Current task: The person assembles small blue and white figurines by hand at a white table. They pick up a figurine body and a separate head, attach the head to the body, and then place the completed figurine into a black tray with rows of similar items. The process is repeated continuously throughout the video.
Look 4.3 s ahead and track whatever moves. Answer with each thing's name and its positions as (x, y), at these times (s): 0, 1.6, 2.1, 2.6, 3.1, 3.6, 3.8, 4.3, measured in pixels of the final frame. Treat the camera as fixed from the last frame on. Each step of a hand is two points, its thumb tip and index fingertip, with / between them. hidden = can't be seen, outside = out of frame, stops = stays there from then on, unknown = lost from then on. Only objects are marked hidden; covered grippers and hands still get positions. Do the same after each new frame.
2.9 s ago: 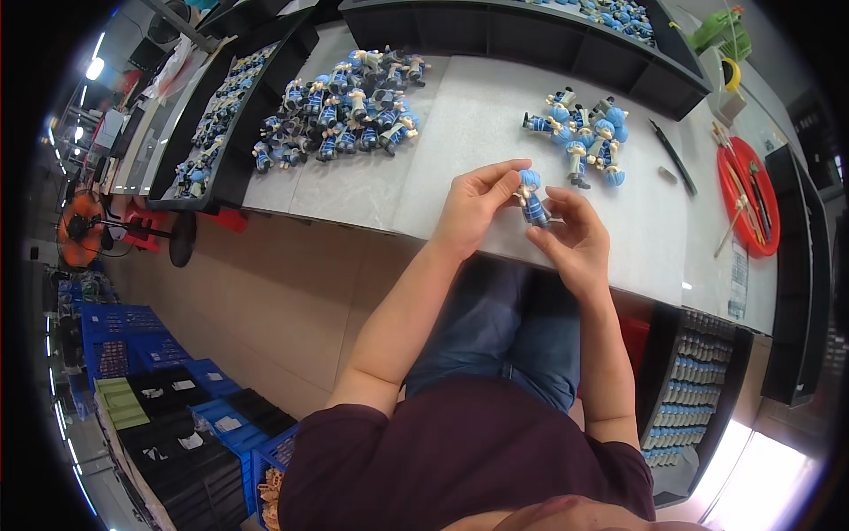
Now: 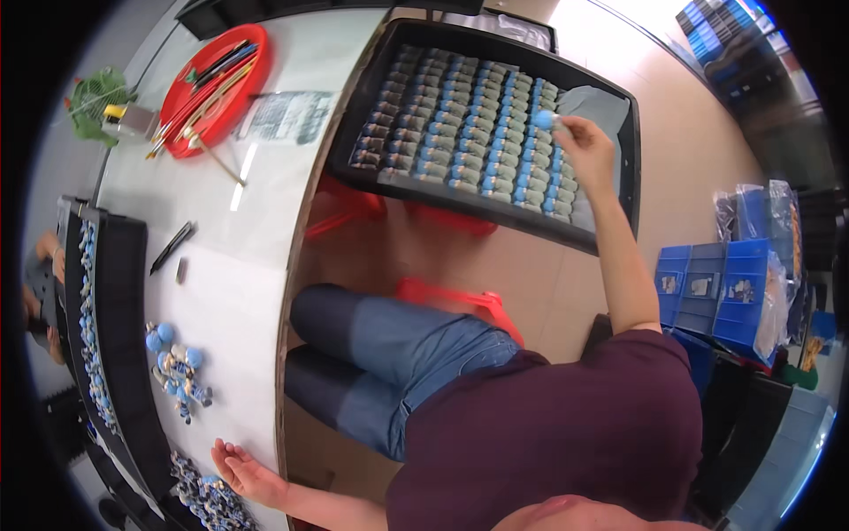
blue-haired figurine: (183, 389) (183, 389) (185, 418) (229, 428) stops
left hand: (226, 460)/(213, 446) (234, 430)/(221, 422) (225, 441)/(216, 423) (220, 446)/(206, 432) (219, 450)/(211, 432) stops
right hand: (557, 133)/(561, 120) (269, 220)/(246, 217) (189, 414)/(179, 432) (233, 426)/(215, 424) (242, 428)/(231, 422) (244, 429)/(233, 423) (242, 429)/(232, 422) (252, 438)/(230, 424)

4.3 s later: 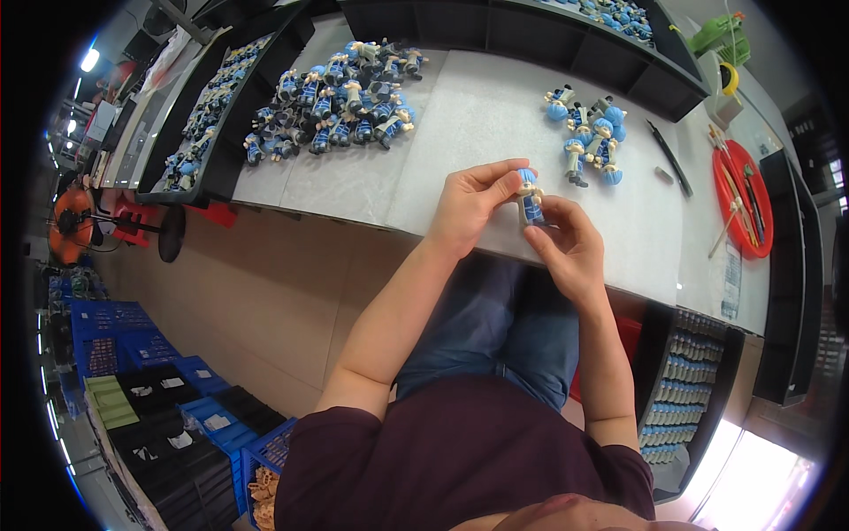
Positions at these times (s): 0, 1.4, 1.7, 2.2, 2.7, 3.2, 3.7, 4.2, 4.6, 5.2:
blue-haired figurine: (531, 198) (533, 199) (534, 203) (535, 194) (534, 193) (535, 195) (532, 196) (675, 279) (694, 450) (670, 453)
left hand: (515, 175)/(527, 164) (515, 176)/(529, 165) (525, 182)/(534, 168) (515, 182)/(522, 157) (516, 182)/(525, 160) (515, 189)/(526, 157) (510, 188)/(521, 159) (477, 179)/(491, 153) (463, 161)/(472, 138) (461, 152)/(465, 131)
right hand: (530, 230)/(540, 199) (530, 230)/(543, 195) (536, 230)/(552, 196) (545, 223)/(557, 190) (547, 217)/(554, 191) (540, 223)/(558, 189) (534, 229)/(551, 190) (666, 288)/(684, 274) (691, 451)/(696, 452) (669, 456)/(672, 454)

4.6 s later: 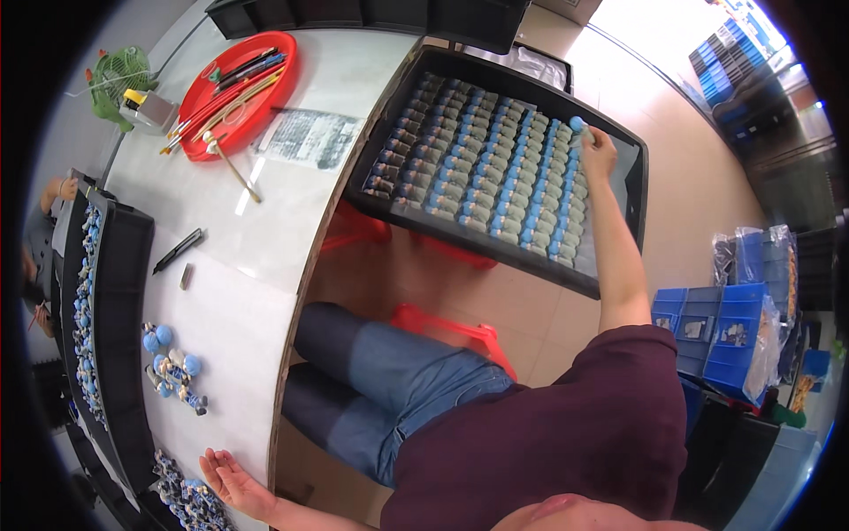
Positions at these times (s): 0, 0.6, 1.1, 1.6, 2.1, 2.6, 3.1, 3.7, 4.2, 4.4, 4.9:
blue-haired figurine: (584, 131) (585, 152) hidden hidden hidden hidden hidden hidden hidden hidden hidden
blue-haired figurine: (183, 361) (183, 361) (183, 361) (182, 357) (231, 458) (219, 456) (222, 457) (222, 454) (222, 455) (222, 454) (194, 473)
left hand: (216, 469)/(201, 455) (211, 468)/(198, 455) (219, 447)/(205, 437) (226, 448)/(214, 437) (219, 457)/(211, 435) (209, 462)/(197, 441) (210, 463)/(201, 443) (215, 460)/(203, 444) (210, 460)/(202, 440) (211, 460)/(200, 437) (199, 468)/(179, 468)
right hand: (583, 137)/(587, 128) (588, 153)/(588, 147) (519, 105)/(516, 90) (201, 353)/(183, 335) (214, 445)/(212, 433) (225, 441)/(227, 438) (235, 450)/(229, 441) (243, 450)/(226, 436) (245, 456)/(229, 437) (246, 456)/(229, 437) (249, 445)/(231, 431)

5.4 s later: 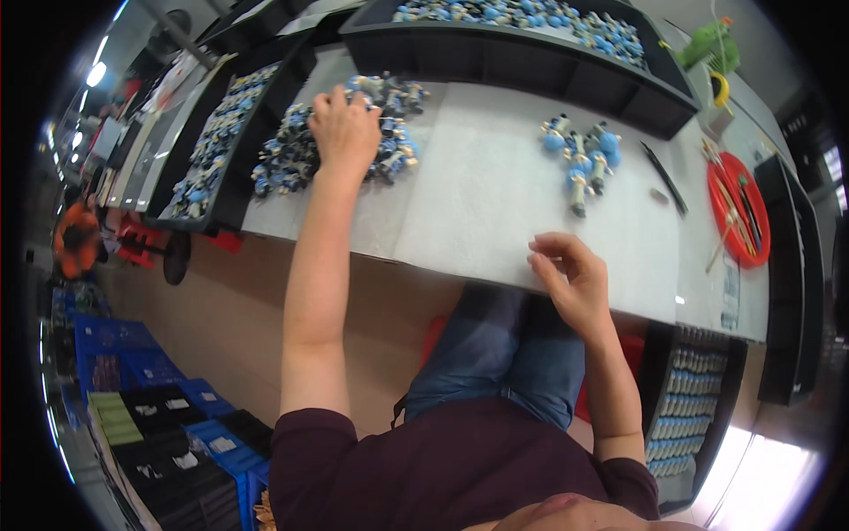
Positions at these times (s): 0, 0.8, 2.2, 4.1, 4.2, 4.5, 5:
blue-haired figurine: (577, 191) (547, 213) (538, 224) (541, 225) (540, 225) (544, 235) (549, 243)
left hand: (376, 113)/(360, 101) (530, 194)/(538, 188) (521, 198)/(536, 195) (530, 203)/(538, 195) (530, 204)/(539, 195) (534, 212)/(543, 200) (542, 223)/(549, 211)
right hand: (537, 258)/(539, 241) (551, 241)/(563, 220) (536, 258)/(549, 230) (542, 251)/(546, 231) (541, 252)/(546, 231) (550, 244)/(558, 222) (558, 241)/(564, 223)

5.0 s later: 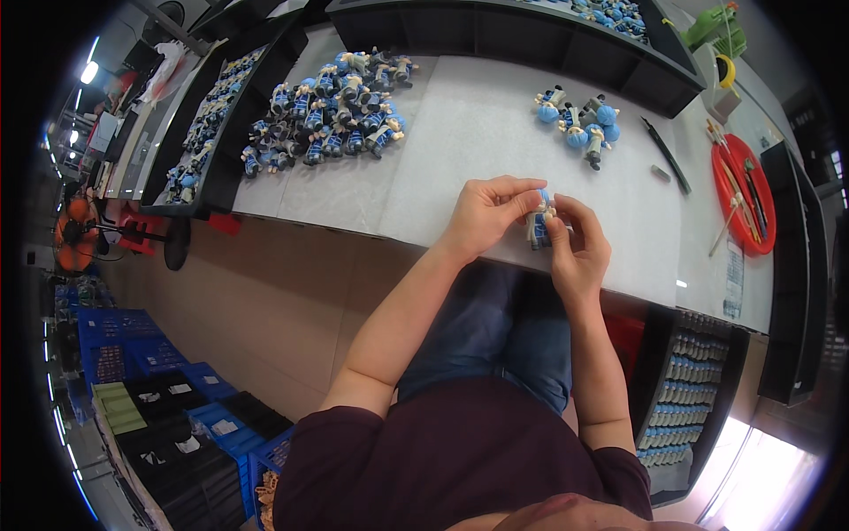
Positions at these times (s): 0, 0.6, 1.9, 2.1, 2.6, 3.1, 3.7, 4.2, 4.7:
blue-haired figurine: (541, 218) (540, 209) (545, 210) (544, 207) (539, 204) (542, 201) (537, 201) (647, 256) (694, 454)
left hand: (535, 197)/(543, 185) (532, 203)/(543, 175) (535, 212)/(549, 180) (534, 209)/(548, 179) (524, 188)/(538, 169) (521, 179)/(537, 167) (520, 191)/(532, 165) (488, 179)/(502, 157) (471, 161)/(477, 142)
right hand: (551, 216)/(558, 197) (542, 226)/(553, 200) (547, 226)/(553, 205) (548, 224)/(551, 204) (540, 230)/(548, 198) (537, 234)/(556, 196) (559, 229)/(561, 196) (646, 276)/(661, 258) (689, 456)/(695, 456)

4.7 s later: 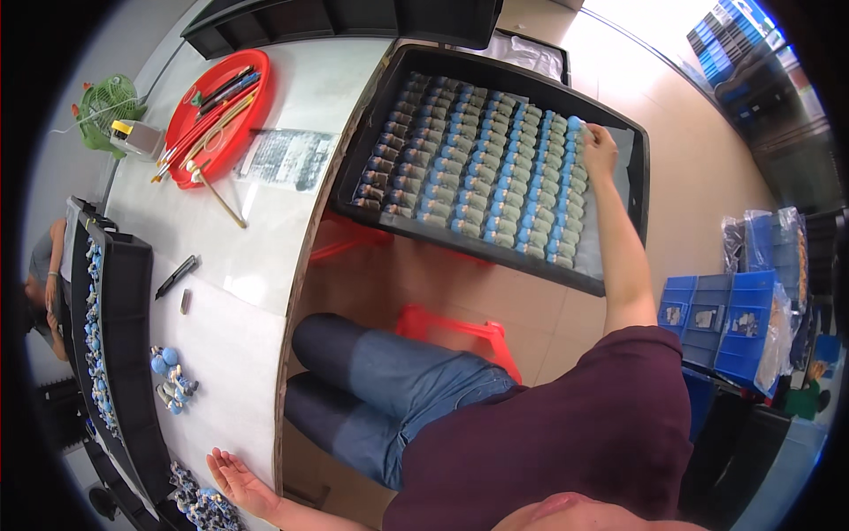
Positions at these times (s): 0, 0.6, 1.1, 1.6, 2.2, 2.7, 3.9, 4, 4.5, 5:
blue-haired figurine: (169, 406) (169, 406) (169, 406) (169, 406) (173, 401) (207, 450) (230, 454) (231, 453) (229, 444) (235, 445)
black pen: (176, 276) (176, 276) (176, 276) (176, 276) (176, 276) (176, 276) (176, 276) (176, 276) (174, 256) (219, 426)
left hand: (220, 468)/(209, 454) (218, 469)/(208, 456) (221, 463)/(210, 451) (233, 452)/(222, 442) (237, 446)/(226, 436) (214, 461)/(209, 442) (221, 455)/(210, 439) (222, 452)/(210, 438) (226, 442)/(212, 427) (226, 440)/(216, 424)
right hand: (585, 137)/(587, 126) (588, 135)/(590, 127) (594, 136)/(591, 121) (328, 188)/(308, 181) (190, 407)/(173, 383) (221, 451)/(190, 432) (232, 433)/(213, 424) (204, 385)/(191, 382) (175, 259)/(166, 253) (221, 432)/(208, 439)

